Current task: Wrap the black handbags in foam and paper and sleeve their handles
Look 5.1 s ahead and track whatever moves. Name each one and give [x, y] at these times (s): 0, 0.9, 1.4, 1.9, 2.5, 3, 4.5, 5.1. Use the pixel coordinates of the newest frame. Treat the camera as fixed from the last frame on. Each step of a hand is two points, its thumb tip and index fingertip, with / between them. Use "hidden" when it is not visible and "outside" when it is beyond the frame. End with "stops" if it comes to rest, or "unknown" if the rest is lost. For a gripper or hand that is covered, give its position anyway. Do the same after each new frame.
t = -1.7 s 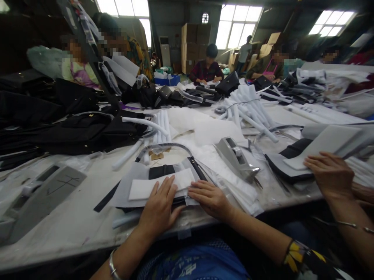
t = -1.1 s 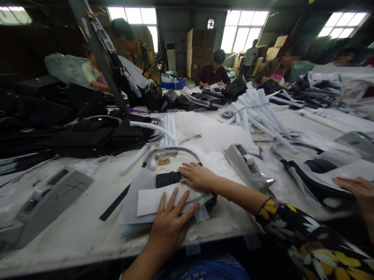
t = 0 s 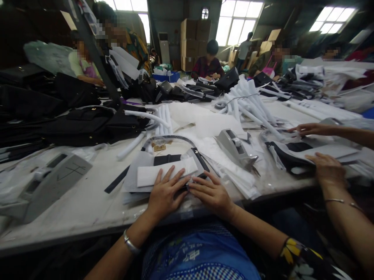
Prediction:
strip of clear tape: [189, 214] [193, 216] [186, 167] [189, 174] hidden hidden hidden hidden
strip of clear tape: hidden hidden hidden hidden hidden [242, 146] [182, 166] [186, 165]
left hand: [185, 191]/[190, 177] [180, 187]/[190, 178] [182, 188]/[187, 184] [182, 190]/[188, 181] [183, 190]/[191, 177] stops
right hand: [199, 196]/[188, 194] [200, 219]/[192, 218] [188, 166]/[185, 167] [186, 167]/[187, 163] [234, 142]/[232, 143] [240, 139]/[243, 145] [190, 169]/[175, 161] [185, 166]/[172, 151]

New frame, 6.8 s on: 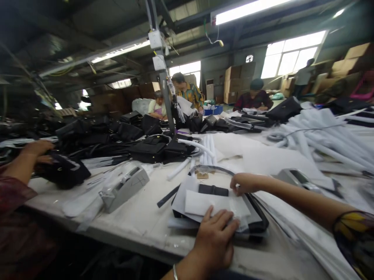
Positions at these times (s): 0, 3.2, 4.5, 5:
black handbag in white paper: [215, 204] [224, 203] [214, 188] [216, 195]
folded white foam sheet: [213, 205] [217, 203] [206, 185] [216, 189]
left hand: [235, 241]/[241, 221] [206, 228]/[216, 216] [195, 211]/[197, 194] [202, 216]/[210, 205]
right hand: [238, 194]/[236, 194] [230, 237]/[227, 229] [238, 234]/[235, 218] [220, 215]/[215, 210]

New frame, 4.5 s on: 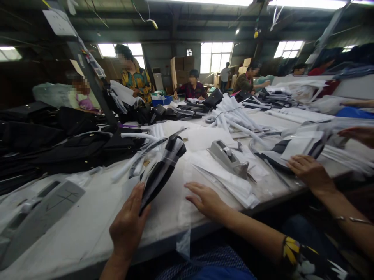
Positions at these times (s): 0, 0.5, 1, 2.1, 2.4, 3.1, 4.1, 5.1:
black handbag in white paper: [161, 173] [164, 178] [181, 190] [182, 195] [188, 192] [189, 192] [182, 194] [191, 190]
folded white foam sheet: [153, 173] [162, 174] [181, 193] [184, 197] [188, 193] [188, 195] [183, 197] [189, 191]
strip of clear tape: [185, 243] [185, 243] [185, 243] [185, 243] [185, 243] [185, 243] [185, 243] [184, 260]
left hand: [145, 202]/[142, 185] [153, 203]/[156, 190] [175, 218]/[187, 206] [179, 223]/[191, 210] [181, 224]/[186, 211] [172, 223]/[173, 217] [172, 225]/[181, 212] [172, 222]/[181, 209]
right hand: [186, 202]/[183, 191] [170, 195]/[166, 193] [172, 167]/[173, 166] [152, 174]/[150, 175] [177, 210]/[164, 213] [184, 217]/[168, 217] [165, 187]/[168, 189] [193, 273]/[181, 273]

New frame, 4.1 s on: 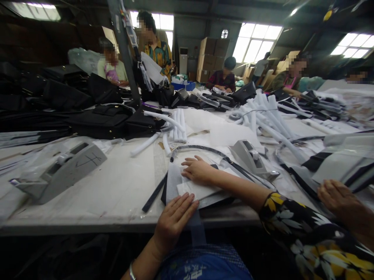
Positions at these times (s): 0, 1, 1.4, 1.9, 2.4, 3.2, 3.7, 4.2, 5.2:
black handbag in white paper: [202, 187] [211, 185] [210, 185] [212, 186] [210, 183] [207, 181] [204, 184] stops
folded white foam sheet: [202, 189] [209, 185] [208, 185] [209, 186] [208, 184] [207, 182] [204, 184] stops
strip of clear tape: [198, 232] [198, 250] [203, 251] [203, 253] [198, 215] [190, 180] hidden hidden hidden
strip of clear tape: hidden hidden hidden hidden hidden hidden hidden [261, 158] [265, 182]
left hand: [187, 213]/[198, 204] [187, 210]/[198, 200] [188, 220]/[198, 199] [185, 208]/[197, 199] [188, 209]/[194, 206] [183, 208]/[196, 197] [178, 208]/[196, 195] [179, 208]/[196, 196] [183, 208]/[194, 195]
right hand: [182, 174]/[183, 176] [204, 265]/[192, 261] [209, 254]/[197, 253] [208, 261]/[199, 257] [207, 212]/[195, 210] [189, 183]/[191, 176] [260, 157]/[261, 160] [262, 152]/[264, 159] [277, 191]/[268, 189]

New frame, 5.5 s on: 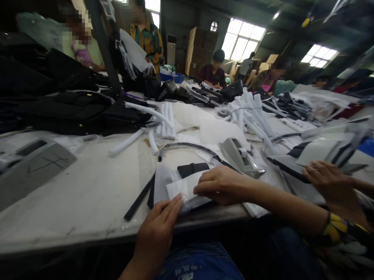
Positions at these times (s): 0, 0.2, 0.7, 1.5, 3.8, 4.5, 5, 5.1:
black handbag in white paper: [187, 185] [190, 188] [193, 185] [191, 185] [168, 182] [166, 171] [169, 178] [170, 175]
strip of clear tape: [191, 193] [179, 191] [177, 190] [175, 179] hidden hidden hidden hidden
left hand: [170, 212]/[182, 198] [171, 213]/[182, 200] [171, 212]/[183, 201] [168, 213]/[183, 201] [132, 157]/[136, 157] unknown
right hand: [203, 193]/[197, 196] [184, 190]/[181, 191] [173, 187]/[173, 182] [166, 170]/[168, 168] [196, 165]/[177, 156] [196, 162]/[179, 156] [210, 159]/[198, 152] [213, 146]/[204, 139]

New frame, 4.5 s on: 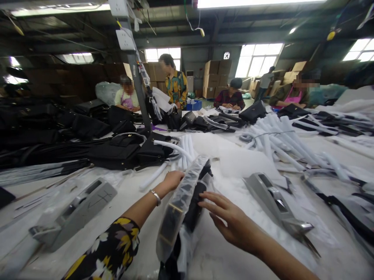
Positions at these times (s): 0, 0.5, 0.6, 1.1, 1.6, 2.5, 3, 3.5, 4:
black handbag in white paper: [187, 218] [193, 234] [194, 231] stops
brown hang tag with string: hidden hidden hidden hidden hidden hidden [227, 252] [223, 268] outside
right hand: [216, 212]/[199, 205] [231, 214]/[217, 207] [231, 202]/[221, 196] [202, 139]/[193, 135] [242, 140]/[223, 142] [235, 168]/[224, 174] [191, 207]/[186, 211] [189, 241]/[182, 214] outside/[186, 270]

